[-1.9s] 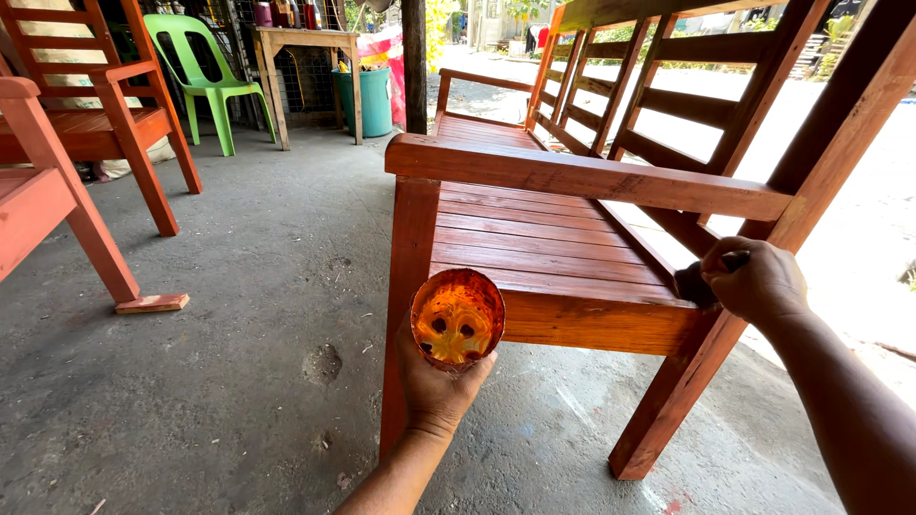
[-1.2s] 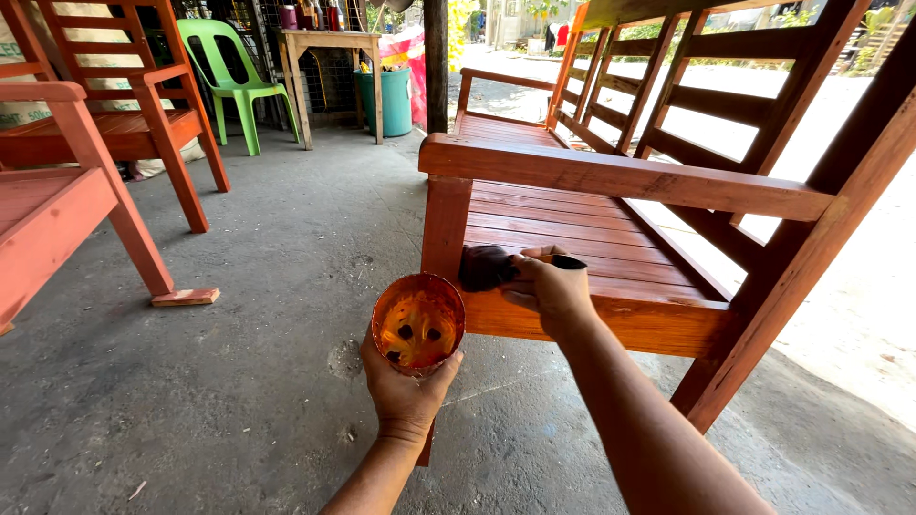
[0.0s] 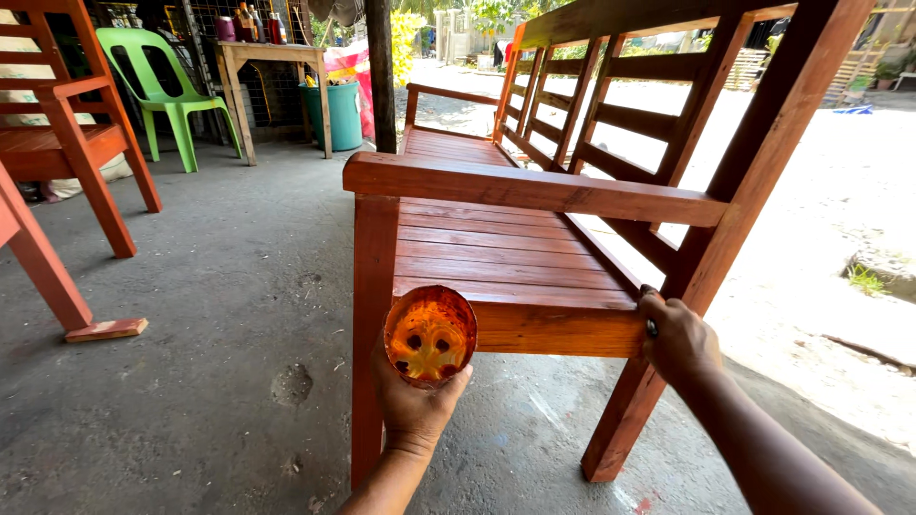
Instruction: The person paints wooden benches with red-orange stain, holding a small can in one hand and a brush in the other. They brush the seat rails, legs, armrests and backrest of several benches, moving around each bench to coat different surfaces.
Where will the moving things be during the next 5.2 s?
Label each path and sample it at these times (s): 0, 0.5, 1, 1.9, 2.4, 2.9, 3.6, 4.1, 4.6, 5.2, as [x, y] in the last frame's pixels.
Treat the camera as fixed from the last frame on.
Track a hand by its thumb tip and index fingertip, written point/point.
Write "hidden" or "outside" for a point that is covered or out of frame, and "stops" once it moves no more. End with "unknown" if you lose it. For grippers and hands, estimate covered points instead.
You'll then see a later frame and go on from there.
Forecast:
small round stain can: [429, 336] [475, 316] [487, 322] [539, 386] [557, 381] [602, 390] [614, 427] [593, 417] [584, 411] [571, 431]
paintbrush with black and orange handle: [650, 310] [659, 261] [665, 259] [572, 362] [571, 391] [624, 411] [779, 424] [665, 451] [647, 448] [625, 487]
left hand: [468, 368]/[396, 323] [509, 351]/[435, 304] [518, 358]/[449, 307] [542, 403]/[513, 345] [583, 412]/[542, 346] [618, 436]/[578, 358] [612, 475]/[589, 392] [596, 466]/[571, 386] [591, 460]/[564, 381] [575, 481]/[545, 401]
right hand: [649, 313]/[637, 302] [654, 270]/[636, 261] [648, 291]/[641, 282] [580, 376]/[569, 363] [570, 411]/[563, 402] [624, 431]/[625, 426] [790, 426]/[794, 426] [650, 471]/[655, 470] [625, 481]/[619, 463] [619, 472]/[618, 461]

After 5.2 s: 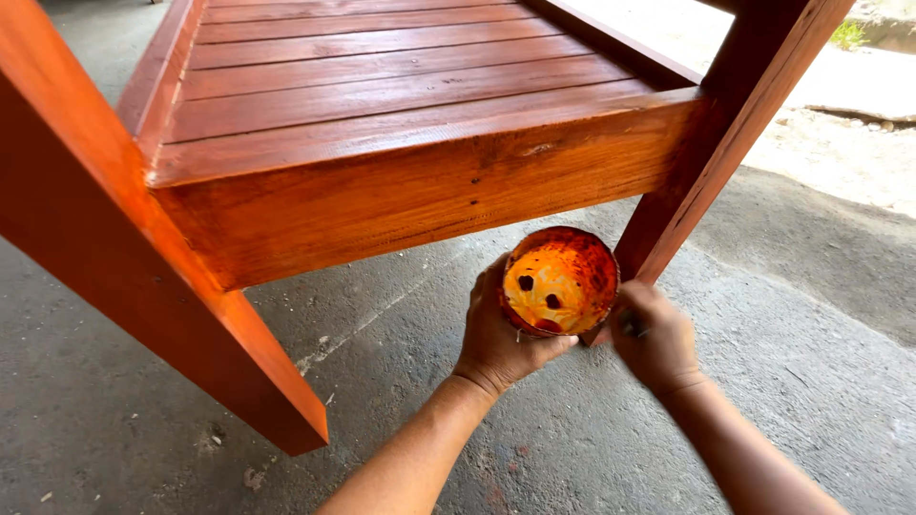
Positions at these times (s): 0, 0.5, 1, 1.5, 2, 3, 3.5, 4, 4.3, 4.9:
small round stain can: [560, 282] [531, 296] [537, 295] [541, 279] [524, 298] [662, 213] [659, 155] [624, 152] [615, 178] [624, 157]
paintbrush with black and orange handle: [627, 323] [584, 357] [572, 355] [643, 267] [578, 359] [788, 90] [823, 50] outside outside [675, 157]
left hand: [573, 339]/[519, 252] [544, 347]/[492, 269] [551, 344]/[501, 269] [558, 330]/[502, 251] [537, 349]/[488, 272] [672, 290]/[606, 173] [660, 234]/[605, 119] [640, 229]/[571, 119] [665, 214]/[564, 120] [671, 207]/[576, 122]
right hand: [618, 309]/[616, 298] [575, 352]/[575, 351] [571, 347]/[565, 344] [636, 288]/[639, 286] [573, 357]/[571, 352] [788, 87]/[796, 79] [806, 61]/[806, 61] outside outside [665, 197]/[663, 178]

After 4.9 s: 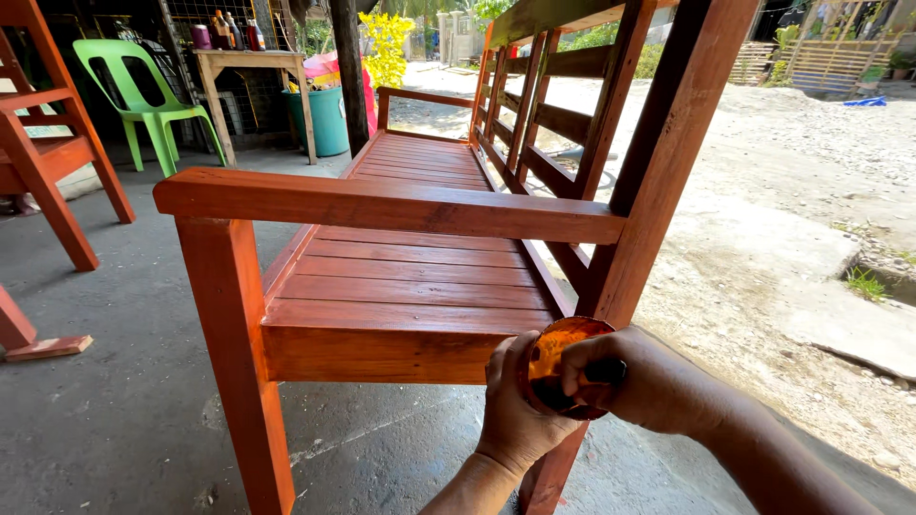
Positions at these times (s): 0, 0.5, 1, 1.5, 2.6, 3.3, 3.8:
small round stain can: [567, 366] [582, 345] [550, 347] [591, 300] [581, 329] [535, 384] [524, 402]
paintbrush with black and orange handle: [577, 378] [710, 308] [649, 286] [675, 226] [688, 188] [620, 386] [586, 470]
left hand: [601, 412]/[535, 335] [602, 400]/[556, 328] [572, 400]/[527, 331] [618, 358]/[561, 282] [611, 382]/[548, 310] [562, 433]/[503, 364] [549, 452]/[491, 386]
right hand: [568, 404]/[567, 390] [714, 327]/[709, 324] [649, 326]/[639, 321] [661, 264]/[658, 258] [672, 219]/[676, 223] [621, 427]/[615, 420] [598, 511]/[586, 504]

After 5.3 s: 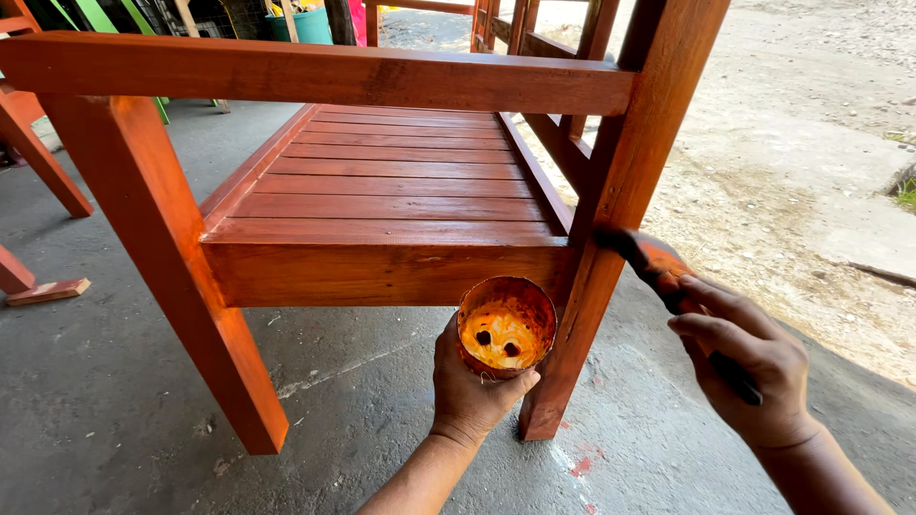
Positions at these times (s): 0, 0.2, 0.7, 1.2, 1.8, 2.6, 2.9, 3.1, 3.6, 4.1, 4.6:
small round stain can: [505, 328] [507, 330] [517, 355] [515, 363] [500, 371] [511, 362] [505, 366] [496, 364] [506, 360] [515, 347] [488, 356]
paintbrush with black and orange handle: [678, 296] [611, 366] [568, 455] [612, 373] [556, 429] [584, 406] [549, 448] [572, 453] [562, 443] [652, 334] [568, 474]
left hand: [537, 376]/[468, 311] [534, 378]/[472, 315] [541, 403]/[484, 338] [535, 417]/[477, 348] [519, 420]/[461, 355] [527, 415]/[471, 347] [520, 420]/[468, 349] [513, 417]/[458, 348] [522, 416]/[470, 343] [541, 399]/[485, 330] [508, 407]/[453, 339]
right hand: [675, 335]/[670, 325] [625, 405]/[612, 397] [582, 491]/[570, 484] [619, 389]/[608, 386] [571, 443]/[566, 439] [596, 423]/[589, 416] [563, 463]/[557, 459] [581, 473]/[575, 465] [572, 462]/[568, 458] [652, 369]/[650, 374] [587, 508]/[572, 499]

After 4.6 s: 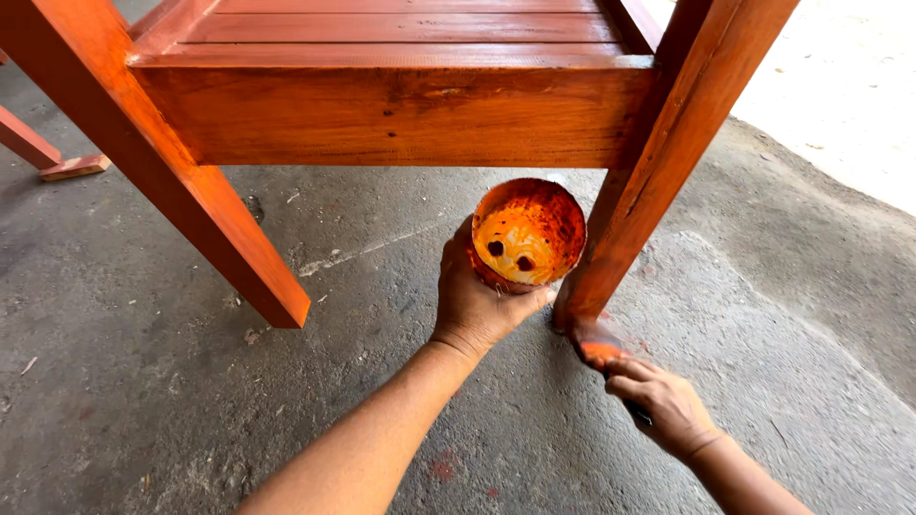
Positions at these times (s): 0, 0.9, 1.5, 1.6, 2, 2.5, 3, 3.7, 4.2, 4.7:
small round stain can: [528, 235] [546, 211] [562, 193] [552, 191] [566, 205] [571, 259] [584, 272] [555, 247] [576, 226] [555, 225]
paintbrush with black and orange handle: [608, 365] [642, 274] [693, 239] [665, 276] [699, 239] [703, 261] [611, 317] [723, 257] [707, 257] [677, 285]
left hand: [548, 294]/[485, 213] [568, 277]/[496, 186] [584, 262]/[505, 166] [576, 260]/[499, 166] [585, 275]/[509, 179] [575, 289]/[544, 201] [593, 315]/[567, 215] [560, 307]/[510, 217] [583, 290]/[529, 198] [567, 288]/[513, 200]
right hand: [626, 398]/[611, 389] [648, 285]/[645, 283] [682, 259]/[698, 265] [657, 301]/[664, 302] [695, 253]/[706, 254] [721, 288]/[711, 283] [603, 348]/[590, 328] [718, 265]/[736, 272] [700, 268]/[713, 270] [674, 298]/[682, 299]

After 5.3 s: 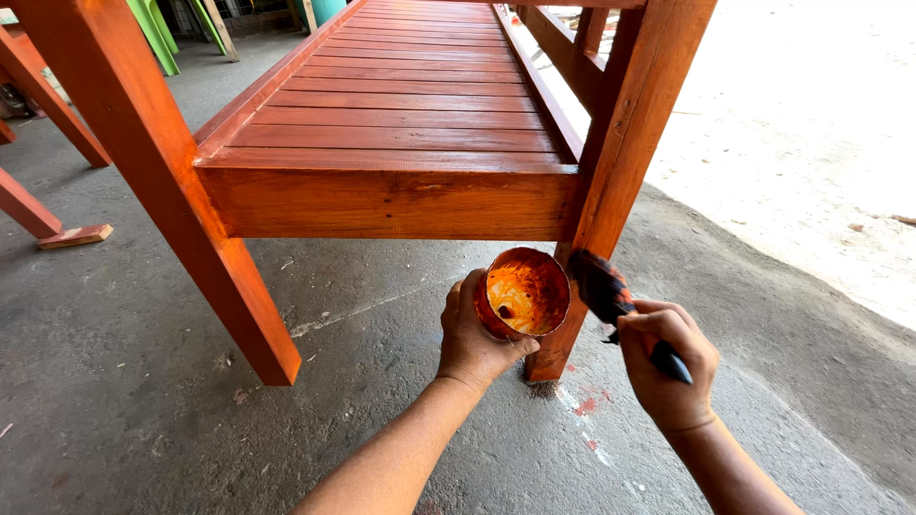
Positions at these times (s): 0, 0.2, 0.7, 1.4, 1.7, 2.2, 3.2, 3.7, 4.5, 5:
small round stain can: [524, 295] [515, 291] [505, 289] [507, 292] [505, 289] [505, 287] [546, 229] [595, 193] [673, 207] outside
paintbrush with black and orange handle: [627, 313] [633, 331] [591, 341] [623, 313] [611, 345] [561, 397] [667, 195] [759, 77] outside outside
left hand: [537, 349]/[485, 272] [529, 343]/[476, 269] [517, 340]/[462, 269] [521, 343]/[469, 269] [519, 341]/[464, 267] [518, 340]/[470, 263] [559, 296]/[508, 197] [596, 268]/[559, 151] [672, 250]/[627, 153] [678, 95]/outside
right hand: [622, 322]/[630, 322] [626, 341]/[635, 346] [583, 360]/[592, 359] [620, 331]/[619, 325] [612, 370]/[610, 370] [571, 413]/[563, 410] [679, 217]/[666, 207] [768, 93]/[747, 85] outside outside

